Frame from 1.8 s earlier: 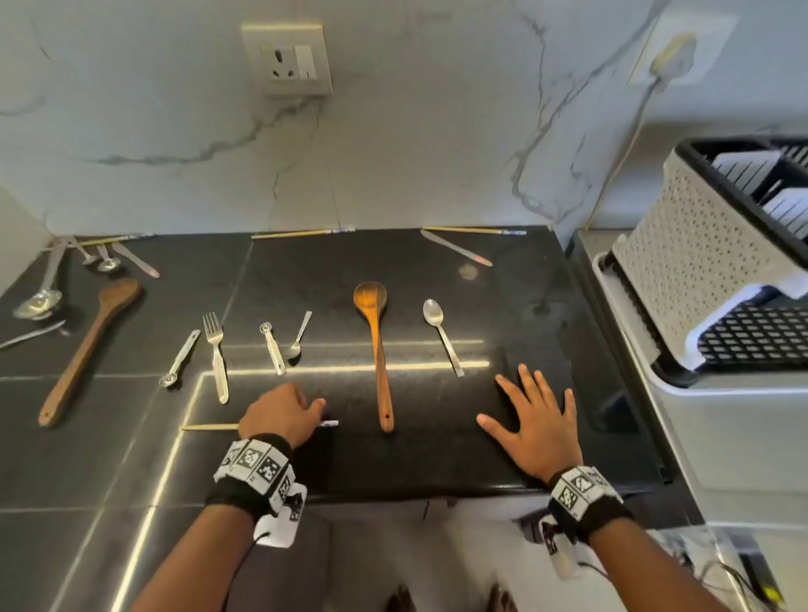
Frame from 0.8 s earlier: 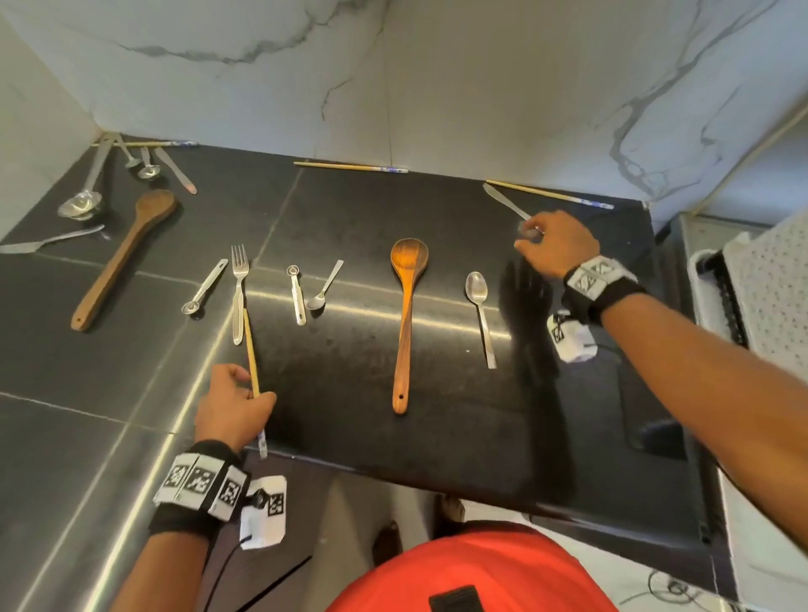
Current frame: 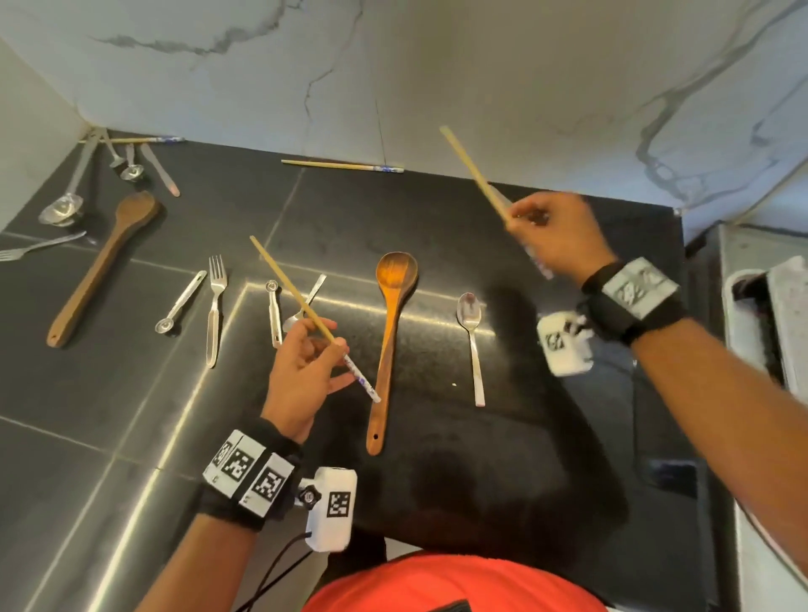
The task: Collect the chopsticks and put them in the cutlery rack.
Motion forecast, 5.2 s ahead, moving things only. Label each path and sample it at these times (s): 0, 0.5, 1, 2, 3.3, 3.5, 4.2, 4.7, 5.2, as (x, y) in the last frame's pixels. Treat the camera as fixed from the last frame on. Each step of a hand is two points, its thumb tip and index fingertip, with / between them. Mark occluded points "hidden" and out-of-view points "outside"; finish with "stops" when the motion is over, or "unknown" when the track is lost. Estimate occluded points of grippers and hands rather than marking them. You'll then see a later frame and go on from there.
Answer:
wooden chopstick with blue-white end: (316, 319) (259, 294) (172, 298) (195, 322) (58, 429) outside outside (9, 400) (32, 316)
wooden chopstick with blue-white end: (496, 202) (250, 291) (150, 288) hidden hidden hidden hidden hidden hidden
wooden chopstick with blue-white end: (342, 165) (342, 165) (337, 165) (243, 321) hidden hidden hidden hidden hidden
wooden chopstick with blue-white end: outside outside outside outside outside outside outside (22, 401) hidden
left hand: (341, 343)/(340, 328) (298, 325)/(315, 320) (180, 296)/(195, 297) (210, 324)/(214, 318) (85, 420)/(86, 409) outside outside (18, 388)/(35, 380) (49, 305)/(47, 297)
right hand: (510, 225)/(505, 216) (313, 341)/(305, 325) (361, 199)/(362, 173) (244, 335)/(261, 322) (121, 422)/(142, 410) (20, 398)/(44, 390) outside (46, 405)/(68, 395) (174, 193)/(155, 173)

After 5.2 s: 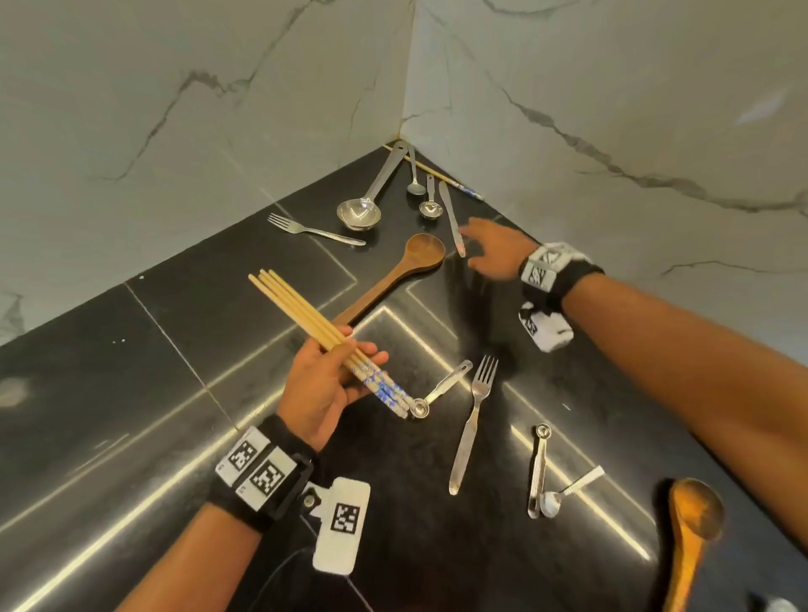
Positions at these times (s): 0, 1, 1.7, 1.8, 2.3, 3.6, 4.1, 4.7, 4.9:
wooden chopstick with blue-white end: (331, 343) (388, 329) (399, 411) (402, 432) (453, 497) hidden hidden hidden hidden
wooden chopstick with blue-white end: (434, 173) (486, 223) (541, 337) (516, 355) hidden hidden hidden hidden hidden
left hand: (353, 342)/(353, 330) (403, 330)/(408, 319) (421, 402)/(421, 399) (424, 421)/(427, 420) (469, 487)/(488, 488) unknown
right hand: (474, 261)/(461, 229) (527, 266)/(523, 270) (547, 353)/(557, 361) (525, 386)/(531, 394) (488, 566)/(493, 525) unknown

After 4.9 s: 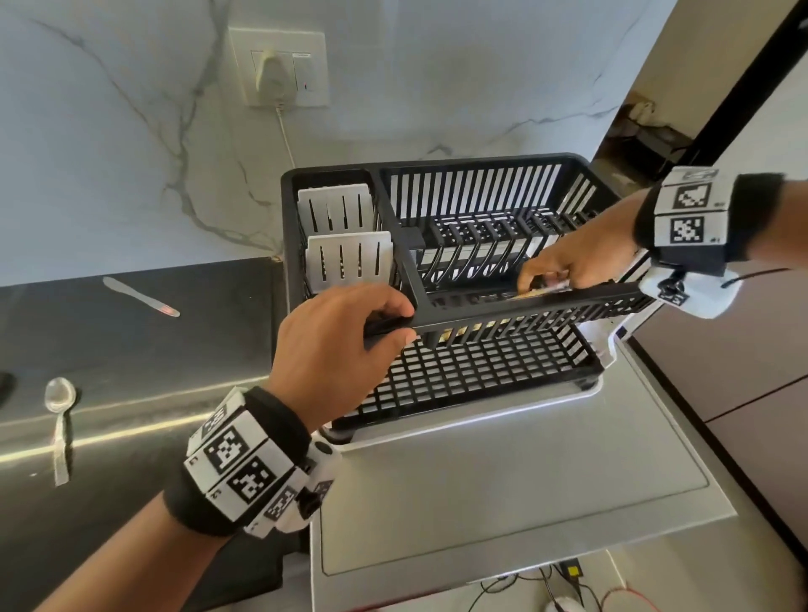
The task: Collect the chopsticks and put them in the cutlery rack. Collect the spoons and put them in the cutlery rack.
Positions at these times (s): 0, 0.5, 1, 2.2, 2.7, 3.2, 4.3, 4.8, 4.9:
wooden chopstick with blue-white end: (537, 293) (497, 329) (467, 337) hidden hidden hidden hidden hidden hidden
steel tablespoon: (61, 428) (61, 428) (61, 428) outside outside outside outside outside outside
left hand: (413, 328)/(414, 309) (414, 330)/(411, 310) (251, 356)/(255, 329) outside outside outside outside outside outside
right hand: (572, 282)/(527, 302) (553, 290)/(519, 307) (399, 240)/(381, 245) outside outside outside outside outside outside

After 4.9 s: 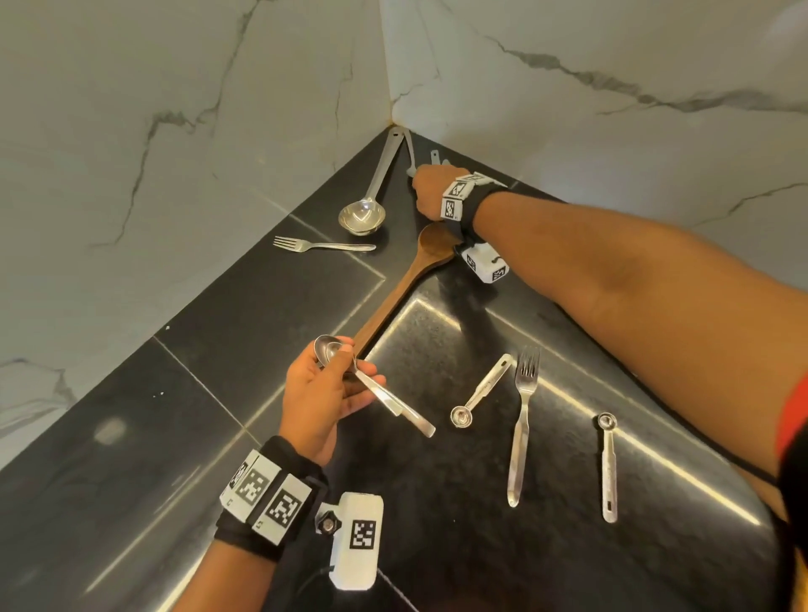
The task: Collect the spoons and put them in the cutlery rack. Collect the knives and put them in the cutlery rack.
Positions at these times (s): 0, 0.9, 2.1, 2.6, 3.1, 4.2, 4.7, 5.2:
steel tablespoon: (375, 385) (495, 492) (622, 523) hidden hidden hidden hidden hidden
small steel teaspoon: (410, 155) (458, 404) hidden hidden hidden hidden hidden hidden
left hand: (345, 345)/(358, 342) (456, 439)/(471, 419) (582, 484)/(602, 470) outside unknown
right hand: (424, 194)/(422, 183) (457, 429)/(437, 414) (635, 563)/(608, 516) unknown

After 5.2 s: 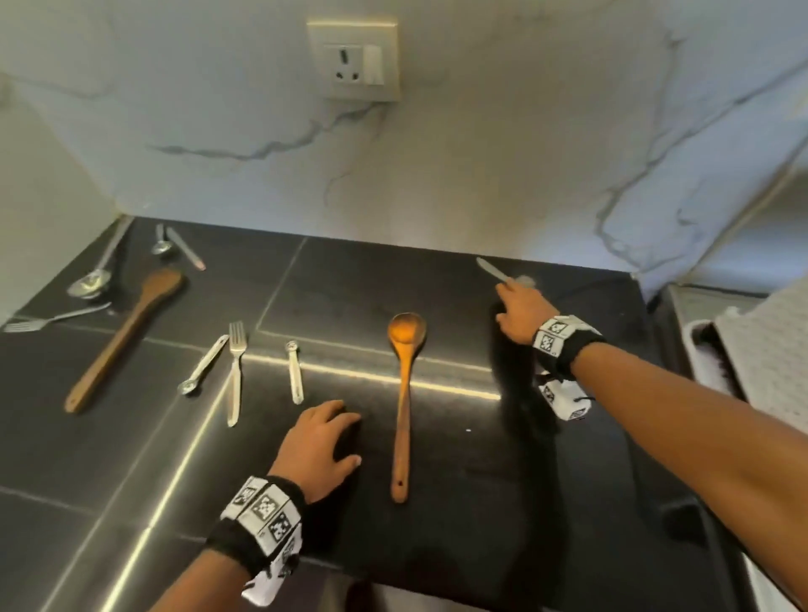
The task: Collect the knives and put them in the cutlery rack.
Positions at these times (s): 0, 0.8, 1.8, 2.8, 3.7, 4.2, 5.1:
steel table knife with pink mark: (496, 271) (504, 368) (501, 383) (225, 409) (110, 382) (160, 363) (149, 366)
steel table knife with pink mark: (186, 247) (186, 247) (186, 247) (186, 247) (186, 253) (238, 294) (237, 302)
left hand: (360, 460)/(358, 414) (359, 459)/(360, 413) (355, 461)/(360, 415) (220, 405)/(230, 396) (101, 376)/(115, 369) (151, 357)/(164, 349) (141, 362)/(152, 353)
right hand: (498, 320)/(503, 299) (505, 390)/(510, 366) (510, 427)/(516, 425) (249, 441)/(247, 433) (199, 285)/(205, 278) (261, 299)/(260, 285) (262, 311)/(260, 312)

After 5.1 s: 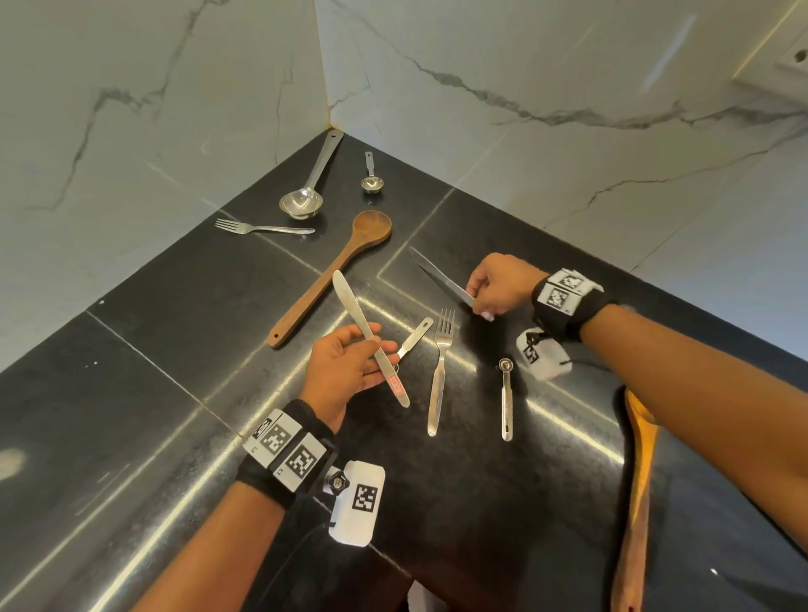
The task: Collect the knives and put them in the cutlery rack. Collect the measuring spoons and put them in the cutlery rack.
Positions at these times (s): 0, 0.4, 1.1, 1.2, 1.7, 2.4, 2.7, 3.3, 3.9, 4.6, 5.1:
steel table knife with pink mark: (371, 337) (392, 345) (690, 411) (783, 434) hidden hidden hidden hidden hidden hidden hidden
steel table knife with pink mark: (449, 283) (409, 353) (731, 432) outside hidden hidden hidden hidden hidden hidden hidden
tiny steel measuring spoon: (506, 399) (506, 399) (506, 399) (506, 399) (506, 399) (506, 399) (506, 399) (506, 399) (506, 399) (502, 381) (484, 376)
left hand: (374, 336)/(381, 326) (411, 343)/(419, 342) (720, 425)/(722, 436) (803, 454)/(801, 465) unknown
right hand: (483, 309)/(477, 307) (446, 397)/(437, 384) (729, 487)/(695, 479) outside/(778, 510) unknown

